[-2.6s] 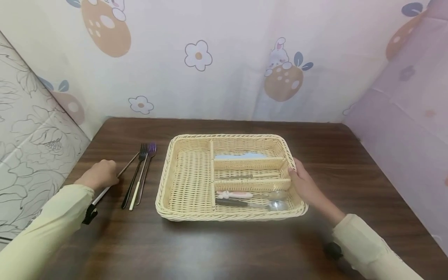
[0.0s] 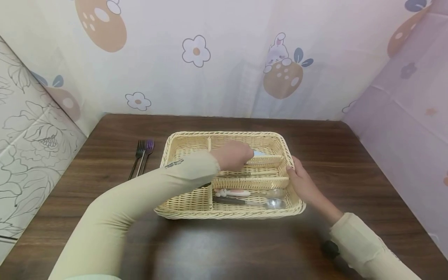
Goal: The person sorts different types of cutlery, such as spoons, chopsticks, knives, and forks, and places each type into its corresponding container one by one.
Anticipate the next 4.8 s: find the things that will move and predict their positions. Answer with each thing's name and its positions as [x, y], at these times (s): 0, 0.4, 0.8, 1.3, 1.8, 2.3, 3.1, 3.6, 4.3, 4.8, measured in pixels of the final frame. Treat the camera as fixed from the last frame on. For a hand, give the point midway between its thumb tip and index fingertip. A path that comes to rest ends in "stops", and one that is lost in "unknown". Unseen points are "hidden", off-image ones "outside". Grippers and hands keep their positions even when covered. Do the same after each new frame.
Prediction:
black fork: [132, 170] [132, 170] [132, 170] [132, 170] [132, 170] [131, 172] [126, 167] [149, 158] [185, 160] [186, 165]
left hand: [248, 164] [253, 166] [252, 171] [222, 148] [138, 160] [134, 168] [131, 164] [149, 157] [188, 157] [192, 165]

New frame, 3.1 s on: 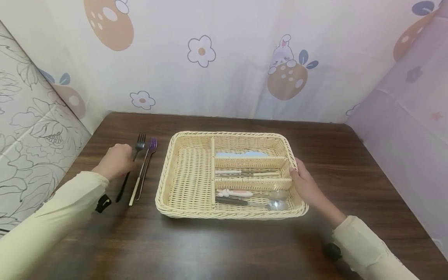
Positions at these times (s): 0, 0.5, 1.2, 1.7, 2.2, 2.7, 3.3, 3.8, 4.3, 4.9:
black fork: [131, 166] [154, 157] [189, 160] [190, 165] [188, 169] [190, 171] stops
left hand: [136, 163] [154, 157] [192, 157] [196, 165] [194, 166] [197, 168] [197, 169] [175, 148] [143, 163] [144, 170]

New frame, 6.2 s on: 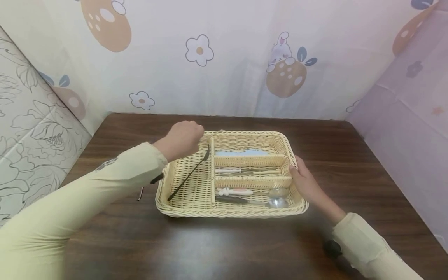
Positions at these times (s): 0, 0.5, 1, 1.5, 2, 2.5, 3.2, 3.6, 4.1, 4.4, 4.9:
cream-handled metal chopstick: [189, 145] [232, 153] [253, 163] [252, 169] [249, 172] [246, 174] stops
purple fork: [147, 169] [147, 169] [147, 169] [147, 169] [147, 169] [147, 169] [147, 169] [145, 170] [148, 169] [149, 157] [174, 161]
left hand: [199, 143] [243, 157] [262, 164] [262, 164] [264, 168] [255, 159] [150, 162] [150, 166] [151, 166] [154, 157] [179, 156]

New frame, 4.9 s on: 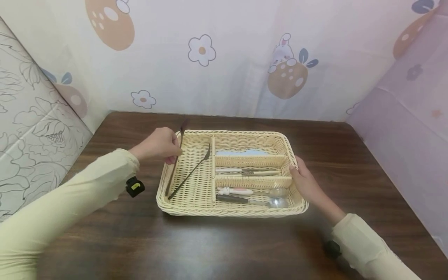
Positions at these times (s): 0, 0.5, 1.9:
purple fork: [176, 160] [189, 166] [191, 172]
left hand: [181, 155] [193, 166] [198, 171]

